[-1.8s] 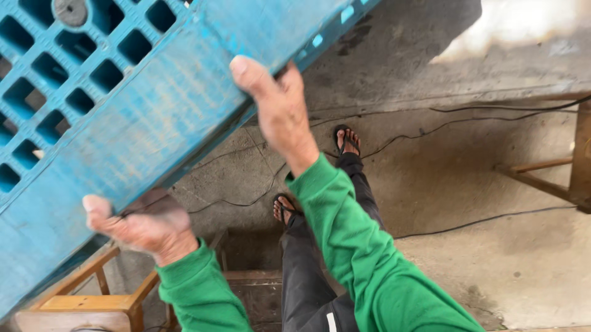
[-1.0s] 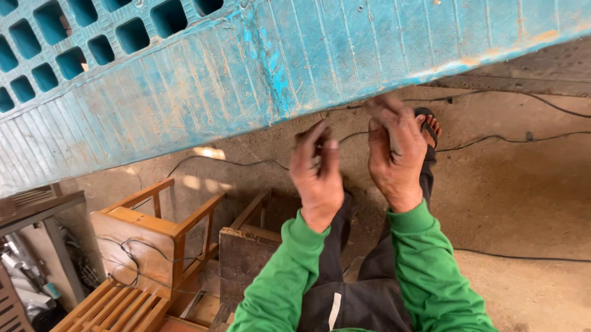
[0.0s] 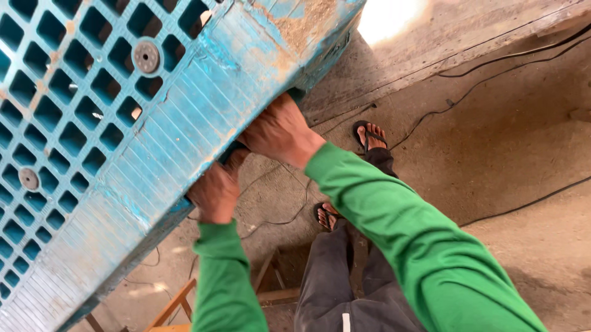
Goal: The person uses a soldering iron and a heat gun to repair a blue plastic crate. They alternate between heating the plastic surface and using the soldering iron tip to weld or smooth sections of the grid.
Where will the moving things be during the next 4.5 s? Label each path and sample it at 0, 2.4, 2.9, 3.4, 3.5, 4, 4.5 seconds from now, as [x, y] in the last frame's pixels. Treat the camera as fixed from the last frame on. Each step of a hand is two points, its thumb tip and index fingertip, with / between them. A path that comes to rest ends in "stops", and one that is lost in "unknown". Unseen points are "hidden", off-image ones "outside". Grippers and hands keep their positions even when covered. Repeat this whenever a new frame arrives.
blue plastic grid crate: [120, 120] [127, 248] [143, 232] [154, 236] stops
left hand: [248, 155]/[208, 139] [217, 205]/[214, 204] [213, 236]/[179, 238] [220, 194]/[199, 213] [282, 176]/[230, 185] [260, 175]/[231, 184] [280, 157]/[233, 155]

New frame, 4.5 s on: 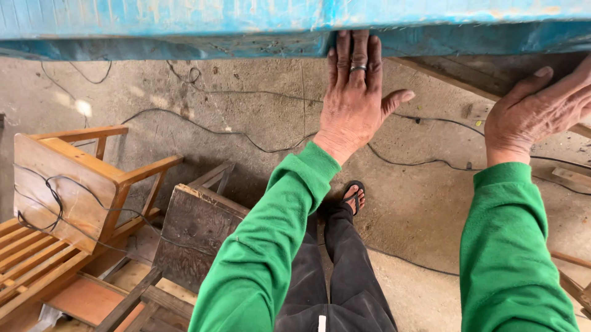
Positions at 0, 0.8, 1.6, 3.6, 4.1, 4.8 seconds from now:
blue plastic grid crate: [240, 18] [240, 18] outside hidden outside outside
soldering iron with green handle: hidden hidden hidden [585, 123] [534, 16] outside
left hand: [410, 90]/[375, 37] [430, 105]/[396, 69] [566, 8]/outside unknown
right hand: [551, 81]/outside [548, 77]/outside [536, 60]/outside [532, 167]/[576, 150] [550, 51]/[519, 65] [558, 16]/[503, 45]

